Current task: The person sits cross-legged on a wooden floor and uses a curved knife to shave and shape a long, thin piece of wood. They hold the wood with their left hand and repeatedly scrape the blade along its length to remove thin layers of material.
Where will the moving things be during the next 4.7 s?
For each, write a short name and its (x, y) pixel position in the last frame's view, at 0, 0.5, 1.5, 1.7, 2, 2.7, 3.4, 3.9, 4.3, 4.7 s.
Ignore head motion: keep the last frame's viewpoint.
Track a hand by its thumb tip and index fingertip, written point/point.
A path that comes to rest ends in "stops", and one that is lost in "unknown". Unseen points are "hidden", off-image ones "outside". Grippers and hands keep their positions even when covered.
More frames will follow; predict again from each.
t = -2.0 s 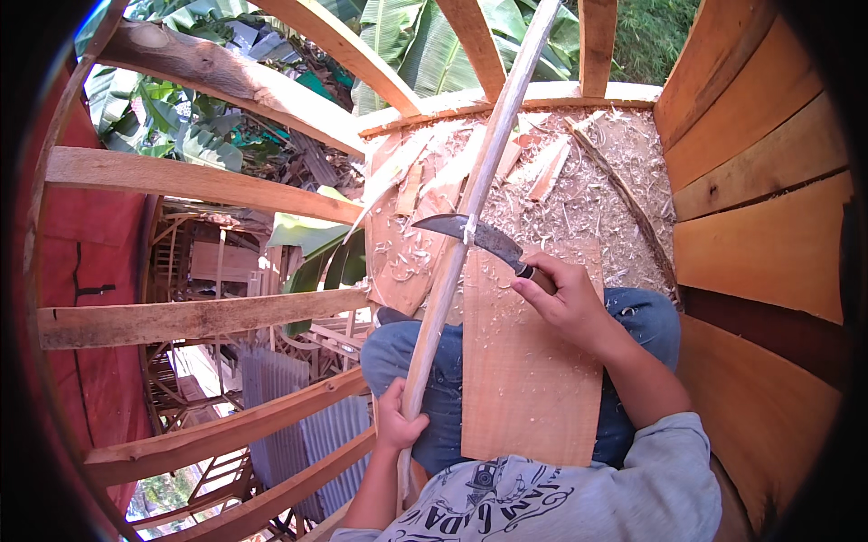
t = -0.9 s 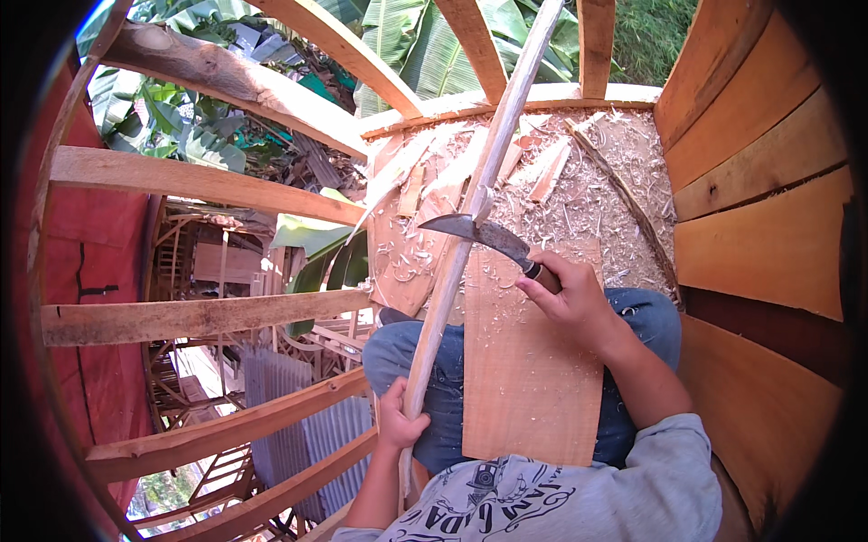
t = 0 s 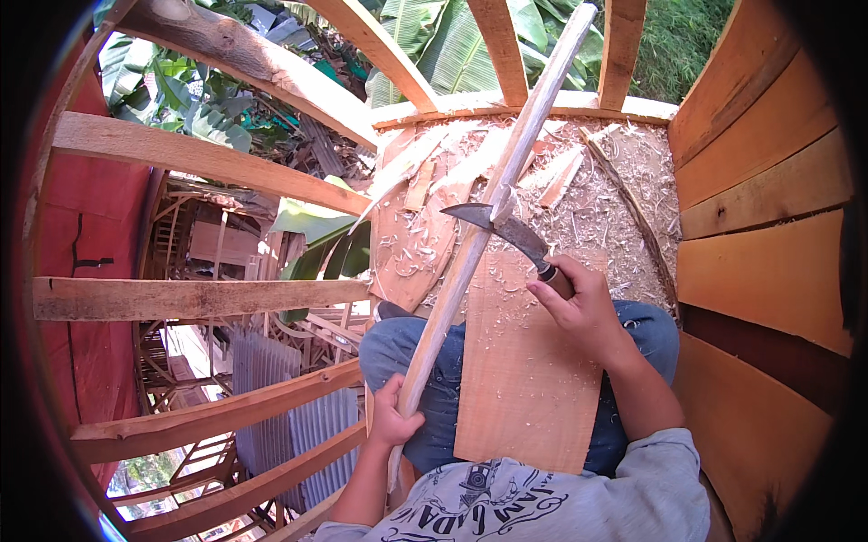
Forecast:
long pale wooden stave: (479, 233) (501, 265) (508, 267) (507, 267) (510, 263) (506, 266) (508, 263) stops
curved knife with dark handle: (515, 233) (512, 260) (508, 279) (477, 330) (552, 212) (540, 219) (534, 237) (558, 199) (506, 275) (557, 196)
right hand: (533, 288)/(539, 271) (529, 310)/(540, 299) (524, 320)/(542, 314) (522, 336)/(535, 329) (556, 271)/(569, 276) (532, 293)/(546, 293) (532, 287)/(550, 287) (555, 252)/(568, 253) (521, 313)/(539, 308) (559, 249)/(571, 244)

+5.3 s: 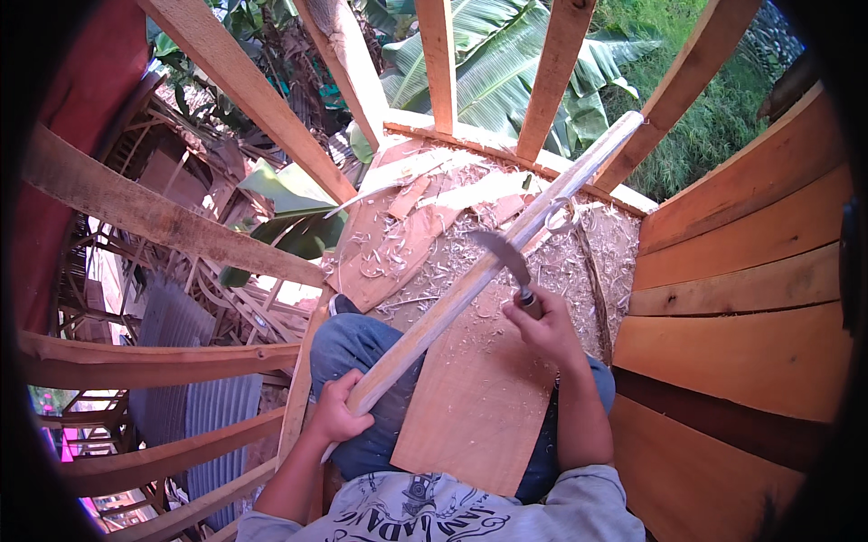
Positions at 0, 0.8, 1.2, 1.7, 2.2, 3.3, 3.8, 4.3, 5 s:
curved knife with dark handle: (517, 266) (533, 253) (570, 238) (570, 233) (485, 294) (569, 226) (454, 329) (580, 217) (676, 234)
right hand: (510, 310)/(519, 310) (519, 305)/(531, 307) (550, 275)/(561, 283) (563, 272)/(573, 272) (504, 329)/(518, 322) (553, 265)/(560, 268) (492, 331)/(499, 322) (566, 250)/(573, 258) (642, 251)/(642, 261)

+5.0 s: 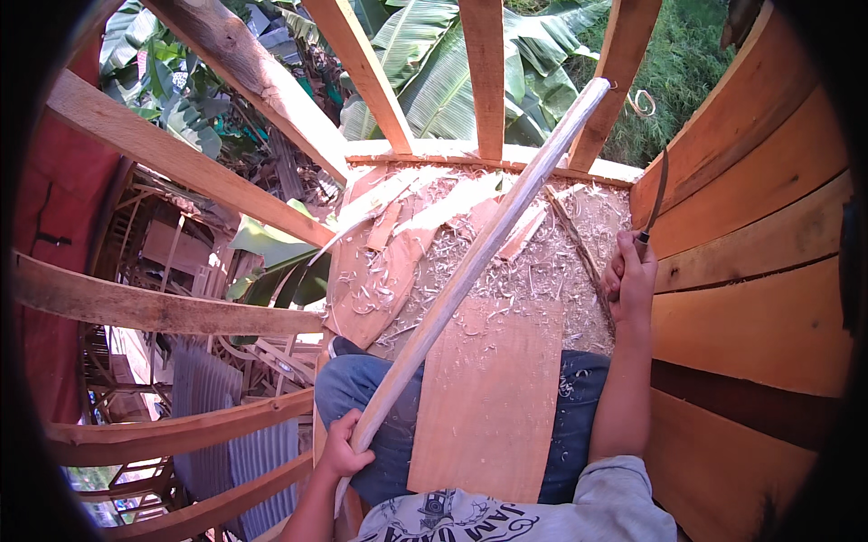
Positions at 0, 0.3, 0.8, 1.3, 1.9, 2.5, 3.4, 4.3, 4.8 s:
long pale wooden stave: (457, 290) (455, 297) (458, 323) (457, 334) (471, 343) (454, 353) (452, 361) (448, 357) (443, 357)
curved knife with dark handle: (658, 203) (552, 233) (509, 278) (511, 294) (630, 167) (511, 290) (499, 324) (475, 336) (559, 211)
left hand: (372, 452)/(367, 432) (377, 450)/(370, 430) (387, 446)/(374, 426) (390, 446)/(376, 425) (391, 449)/(378, 429) (393, 445)/(378, 426) (396, 445)/(379, 426) (383, 452)/(375, 430) (382, 453)/(376, 430)
right hand: (624, 231)/(626, 242) (535, 273)/(545, 277) (512, 302)/(522, 301) (511, 310)/(543, 318) (624, 201)/(628, 247) (507, 304)/(549, 311) (496, 340)/(541, 338) (473, 342)/(518, 344) (567, 221)/(590, 265)

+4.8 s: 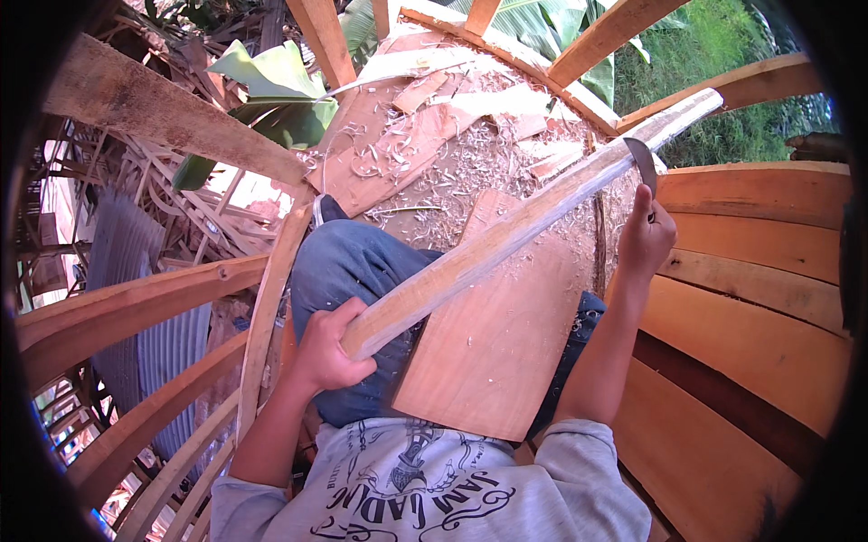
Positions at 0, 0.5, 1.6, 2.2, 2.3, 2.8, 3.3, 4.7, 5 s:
long pale wooden stave: (477, 253) (489, 253) (496, 249) (494, 249) (495, 247) (493, 245) (497, 237) (469, 270) (440, 278)
curved knife with dark handle: (646, 167) (675, 164) (560, 243) (574, 225) (674, 163) (604, 190) (606, 197) (597, 199) (594, 204)
left hand: (370, 357)/(366, 325) (370, 356)/(365, 327) (367, 355)/(364, 329) (363, 354)/(362, 329) (362, 355)/(360, 330) (362, 356)/(363, 329) (360, 356)/(358, 329) (381, 353)/(374, 321) (385, 346)/(378, 314)
right hand: (657, 180)/(643, 224) (663, 189)/(648, 224) (600, 237)/(604, 254) (625, 215)/(619, 237) (646, 196)/(631, 220) (636, 200)/(617, 225) (655, 192)/(639, 213) (611, 206)/(605, 229) (607, 212)/(603, 236)

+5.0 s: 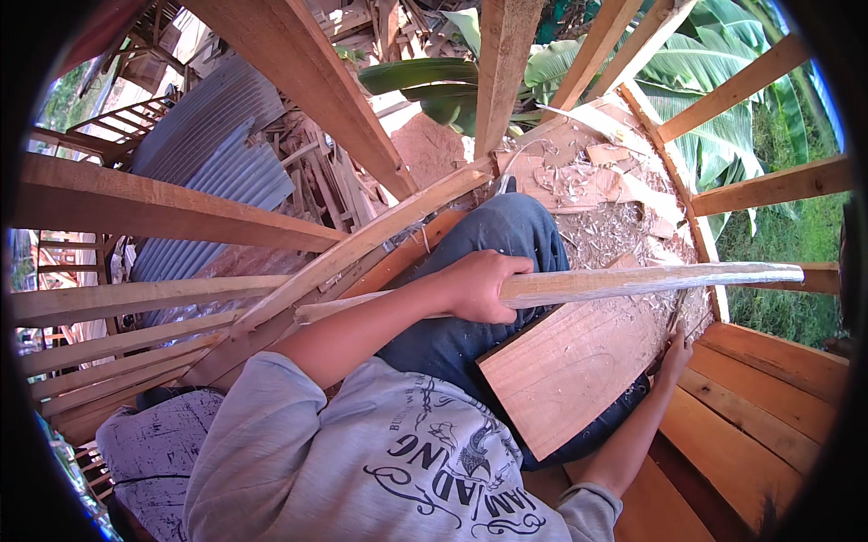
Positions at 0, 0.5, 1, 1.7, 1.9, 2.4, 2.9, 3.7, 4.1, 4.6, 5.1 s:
long pale wooden stave: (590, 285) (581, 277) (577, 344) (593, 354) (600, 347) (602, 370) (597, 375) (610, 386) (614, 349) (617, 371) (607, 348)
curved knife with dark handle: (677, 312) (697, 354) (694, 360) (594, 355) (648, 374) (599, 379) (656, 375) (706, 392) (587, 369) (681, 374) (572, 386)
left hand: (510, 313)/(521, 284) (509, 322)/(511, 308) (535, 374)/(532, 375) (556, 393)/(546, 373) (561, 395)/(557, 372) (565, 412)/(565, 385) (550, 415)/(554, 389) (538, 428)/(537, 401) (550, 403)/(550, 382) (537, 421)/(540, 397) (540, 393)/(551, 365)
right hand: (683, 322)/(670, 340) (677, 347)/(662, 362) (676, 365)/(660, 386) (591, 370)/(589, 402) (631, 382)/(617, 417) (591, 387)/(607, 417) (640, 377)/(634, 412) (689, 395)/(660, 428) (576, 382)/(597, 410) (673, 379)/(646, 414) (567, 395)/(589, 419)

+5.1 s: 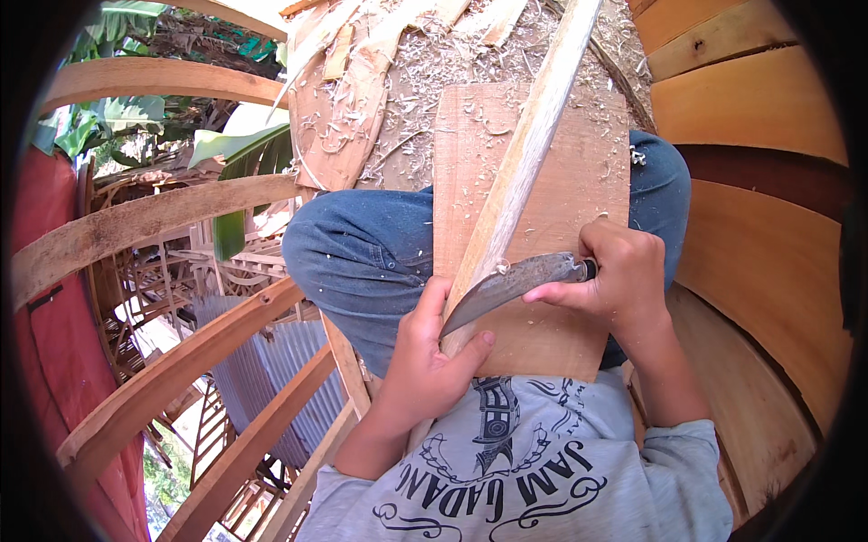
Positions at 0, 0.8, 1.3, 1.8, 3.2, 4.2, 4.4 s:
long pale wooden stave: (509, 196) (575, 228) (528, 212) (551, 228) (510, 265) (480, 261) (482, 254)
curved knife with dark handle: (522, 278) (674, 83) (573, 203) (655, 82) (553, 285) (516, 275) (529, 260)
left hand: (487, 334)/(472, 292) (520, 357)/(501, 311) (501, 339)/(465, 294) (509, 359)/(473, 311) (508, 353)/(483, 294) (489, 332)/(471, 287) (491, 332)/(471, 285)
right hand: (522, 299)/(598, 270) (659, 115)/(678, 175) (556, 233)/(619, 232) (659, 112)/(676, 171) (552, 285)/(624, 277) (511, 306)/(587, 286) (523, 283)/(601, 267)

